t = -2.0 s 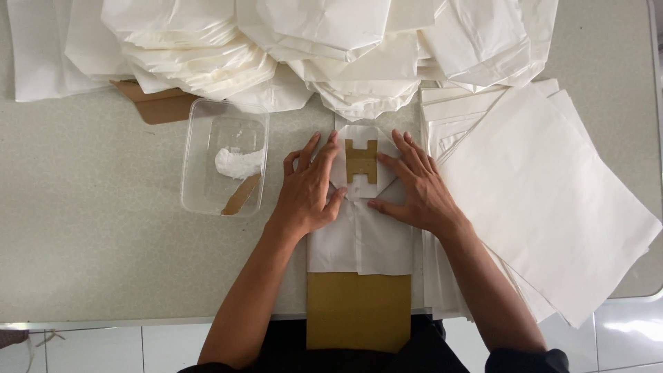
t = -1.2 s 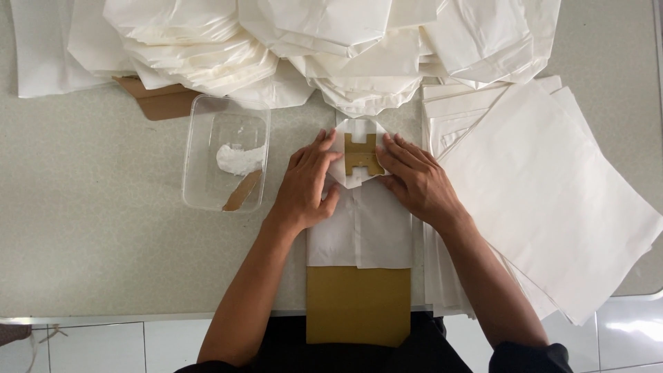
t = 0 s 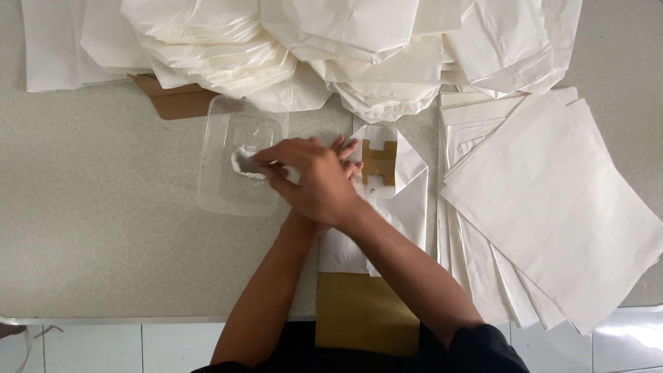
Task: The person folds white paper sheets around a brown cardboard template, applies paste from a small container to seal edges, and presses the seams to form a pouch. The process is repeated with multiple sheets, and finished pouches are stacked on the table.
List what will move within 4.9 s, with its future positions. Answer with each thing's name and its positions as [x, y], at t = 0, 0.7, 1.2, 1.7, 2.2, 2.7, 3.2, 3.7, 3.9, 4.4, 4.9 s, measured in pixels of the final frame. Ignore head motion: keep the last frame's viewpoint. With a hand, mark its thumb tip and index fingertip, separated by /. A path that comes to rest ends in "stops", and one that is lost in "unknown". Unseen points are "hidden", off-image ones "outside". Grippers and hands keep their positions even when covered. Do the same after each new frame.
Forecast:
small cardboard paste spreader: [259, 166] [383, 176] [385, 181] [376, 129] [322, 159] [250, 198] stops
left hand: [351, 179]/[356, 172] [350, 176]/[360, 164] [348, 177]/[360, 164] [348, 178]/[359, 164] [344, 189]/[356, 166] [353, 183]/[358, 173] [346, 145]/[349, 125] [357, 141]/[369, 128] [354, 141]/[368, 140] [353, 178]/[359, 152] [351, 188]/[354, 176]
right hand: [263, 167]/[252, 159] [383, 181]/[392, 172] [392, 188]/[385, 185] [384, 141]/[371, 135] [252, 217]/[227, 204] [405, 195]/[409, 164] [404, 156]/[412, 128] [399, 145]/[399, 138] [400, 140]/[394, 134] [397, 177]/[394, 148] [403, 186]/[398, 175]

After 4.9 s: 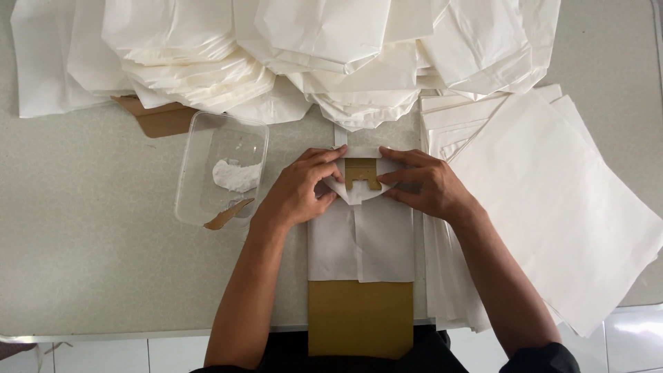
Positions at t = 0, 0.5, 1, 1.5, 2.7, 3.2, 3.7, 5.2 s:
left hand: [335, 196]/[337, 185] [348, 168]/[336, 176] [348, 177]/[334, 174] [342, 149]/[336, 156] [342, 177]/[351, 159] [352, 184]/[346, 168] [341, 158]/[340, 137] [347, 144]/[345, 146]
right hand: [387, 192]/[382, 181] [383, 182]/[383, 177] [386, 178]/[382, 167] [389, 154]/[389, 157] [374, 193]/[377, 171] [380, 173]/[382, 172] [379, 146]/[375, 146] [360, 154]/[368, 144]

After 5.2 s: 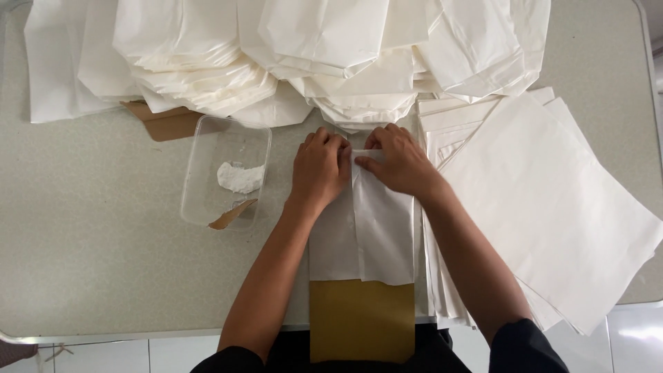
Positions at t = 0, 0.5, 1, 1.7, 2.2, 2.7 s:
white paper pouch: [362, 214] [360, 207] [338, 176] [348, 213] [347, 206] [304, 185]
brown cardboard template: [363, 319] [362, 319] [404, 279] [425, 309] [422, 298] [416, 281]
left hand: [348, 149]/[345, 152] [352, 137]/[346, 144] [257, 131]/[264, 135] [273, 157]/[274, 169] [269, 160]/[272, 171] [224, 147]/[224, 156]
right hand: [360, 159]/[368, 149] [366, 140]/[362, 130] [402, 228]/[418, 192] [415, 285]/[427, 222] [416, 275]/[429, 207] [426, 288]/[433, 211]

